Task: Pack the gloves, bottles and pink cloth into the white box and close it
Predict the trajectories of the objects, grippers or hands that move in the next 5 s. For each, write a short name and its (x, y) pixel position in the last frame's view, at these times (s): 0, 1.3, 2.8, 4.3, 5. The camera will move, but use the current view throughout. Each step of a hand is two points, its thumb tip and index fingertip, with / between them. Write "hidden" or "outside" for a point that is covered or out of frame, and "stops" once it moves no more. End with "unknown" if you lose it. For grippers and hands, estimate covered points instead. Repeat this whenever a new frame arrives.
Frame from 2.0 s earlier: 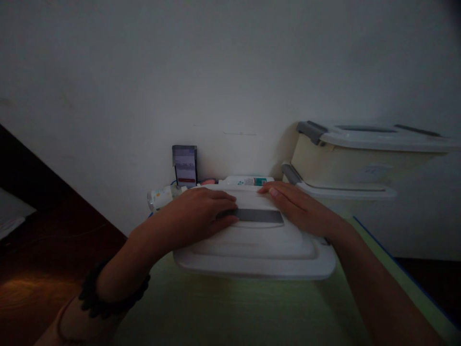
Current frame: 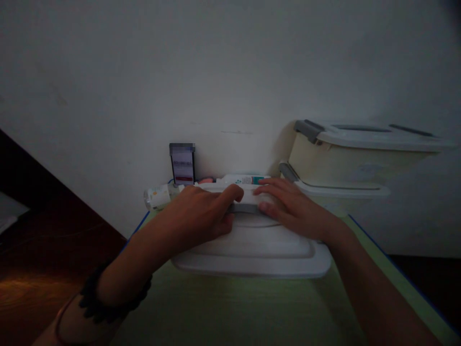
white lid with grey handle: (251, 233) (249, 235) (264, 222) (262, 230) (263, 229)
off-white plastic storage box: hidden hidden (236, 249) (219, 272) (219, 273)
left hand: (225, 212)/(235, 200) (236, 222)/(234, 203) (199, 196)/(215, 181) (201, 199)/(219, 187) (203, 201)/(216, 187)
right hand: (260, 207)/(254, 196) (256, 211)/(261, 207) (271, 213)/(270, 208) (266, 221)/(263, 214) (256, 221)/(257, 211)

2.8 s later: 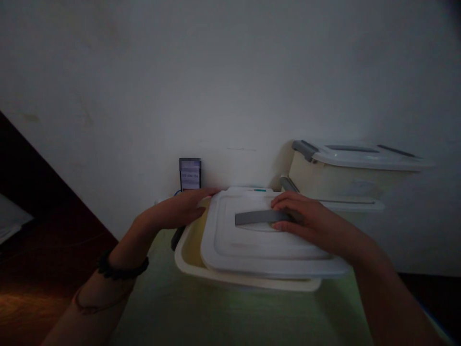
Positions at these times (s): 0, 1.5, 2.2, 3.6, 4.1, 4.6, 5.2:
white lid with grey handle: (268, 233) (266, 241) (266, 240) (337, 234) (367, 242) (358, 277) (352, 284)
off-white plastic storage box: (241, 259) (226, 282) (226, 283) (221, 268) (215, 264) (212, 264) (225, 275)
left hand: (208, 208)/(221, 193) (210, 210)/(225, 199) (211, 212)/(222, 199) (222, 215)/(227, 213) (221, 214)/(228, 212) (219, 215)/(221, 217) (226, 219)/(226, 222)
right hand: (273, 225)/(273, 220) (269, 232)/(266, 226) (260, 232)/(261, 222) (316, 214)/(332, 227) (345, 219)/(365, 241) (332, 250)/(351, 268) (327, 255)/(333, 257)

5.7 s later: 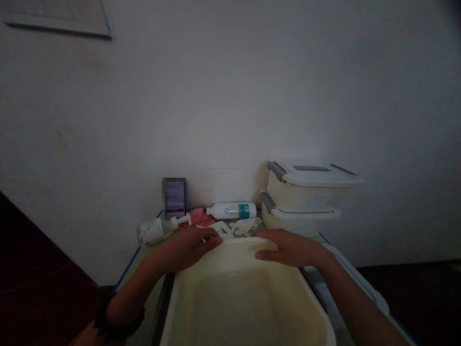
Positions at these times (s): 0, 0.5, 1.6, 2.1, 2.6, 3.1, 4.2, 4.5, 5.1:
off-white plastic storage box: (243, 303) (245, 283) (242, 296) stops
white glove: (221, 229) (221, 229) (220, 230) (231, 244) (236, 233) (225, 253) (250, 240) (245, 226) (246, 226)
left hand: (220, 239)/(217, 248) (199, 226)/(202, 229) (215, 204)/(210, 206) (225, 255)/(227, 212) (216, 235)/(210, 197) (227, 237)/(228, 237) (236, 253)/(230, 194) (232, 239)/(236, 207) (226, 230)/(228, 210)
right hand: (257, 255)/(251, 242) (256, 246)/(249, 247) (258, 236)/(245, 205) (250, 227)/(248, 232) (259, 221)/(250, 219) (254, 273)/(239, 223) (261, 213)/(259, 208) (257, 228)/(255, 195) (255, 230)/(249, 204)

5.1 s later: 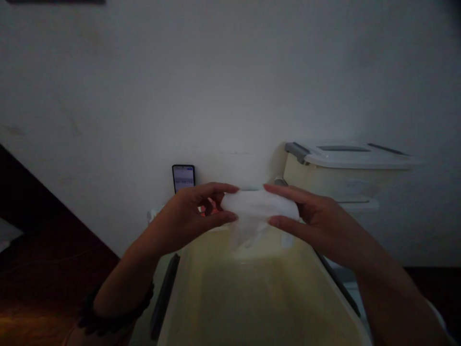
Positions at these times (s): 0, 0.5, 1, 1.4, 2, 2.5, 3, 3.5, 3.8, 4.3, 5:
white glove: (258, 213) (258, 217) (253, 231) (251, 233) (254, 237) (253, 250) (239, 246) (247, 235) (253, 244) (247, 246) (241, 238)
left hand: (234, 216)/(237, 195) (232, 209)/(231, 206) (239, 219)/(225, 205) (242, 220)/(239, 220) (244, 225)/(249, 228) (246, 230)/(240, 246) (242, 216)/(236, 237) (248, 223)/(248, 231) (249, 232)/(255, 228) (242, 243)/(237, 223) (240, 224)/(229, 229)
right hand: (269, 218)/(262, 188) (271, 210)/(265, 209) (269, 209)/(275, 208) (265, 213)/(273, 212) (262, 220)/(268, 218) (261, 224)/(263, 221) (253, 248)/(252, 232) (256, 238)/(243, 236) (253, 238)/(248, 217) (261, 239)/(239, 223) (262, 226)/(257, 206)

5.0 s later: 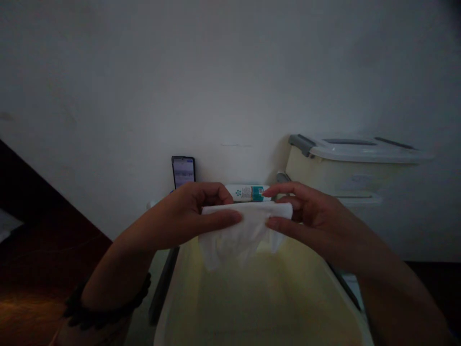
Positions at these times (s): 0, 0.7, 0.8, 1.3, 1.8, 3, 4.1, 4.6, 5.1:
off-white plastic storage box: (254, 290) (254, 290) (254, 290) (254, 290) (254, 290) (254, 290) (254, 290) (254, 290) (240, 278)
white glove: (243, 231) (244, 235) (244, 236) (256, 213) (251, 212) (244, 234) (230, 296) (225, 281) (219, 278)
left hand: (243, 216)/(231, 221) (244, 209)/(229, 220) (245, 209)/(225, 214) (228, 206)/(232, 196) (226, 203)/(230, 202) (233, 217)/(209, 214) (218, 273)/(224, 285) unknown
right hand: (266, 218)/(259, 198) (272, 215)/(268, 205) (272, 212)/(270, 196) (286, 197)/(277, 187) (286, 192)/(274, 188) (270, 217)/(289, 219) unknown

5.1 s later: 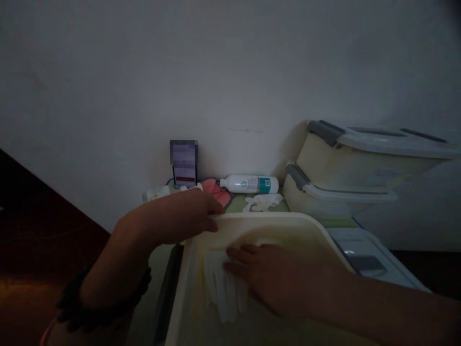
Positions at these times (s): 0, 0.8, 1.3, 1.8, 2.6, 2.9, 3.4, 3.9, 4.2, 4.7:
off-white plastic storage box: (265, 286) (236, 277) (238, 277) (248, 273) (267, 275) stops
white glove: (235, 276) (236, 266) stops
white glove: (264, 202) (264, 202) (257, 201) (284, 185) (296, 200) (283, 174) (286, 170) (273, 192) (273, 178) (269, 182)
left hand: (217, 224)/(216, 233) (214, 224)/(203, 235) (215, 224)/(204, 234) (221, 209)/(208, 220) (247, 182)/(245, 168) (242, 181)/(243, 142) (249, 187)/(255, 157) (244, 180)/(242, 158) (244, 185)/(244, 160) (239, 179)/(234, 167)

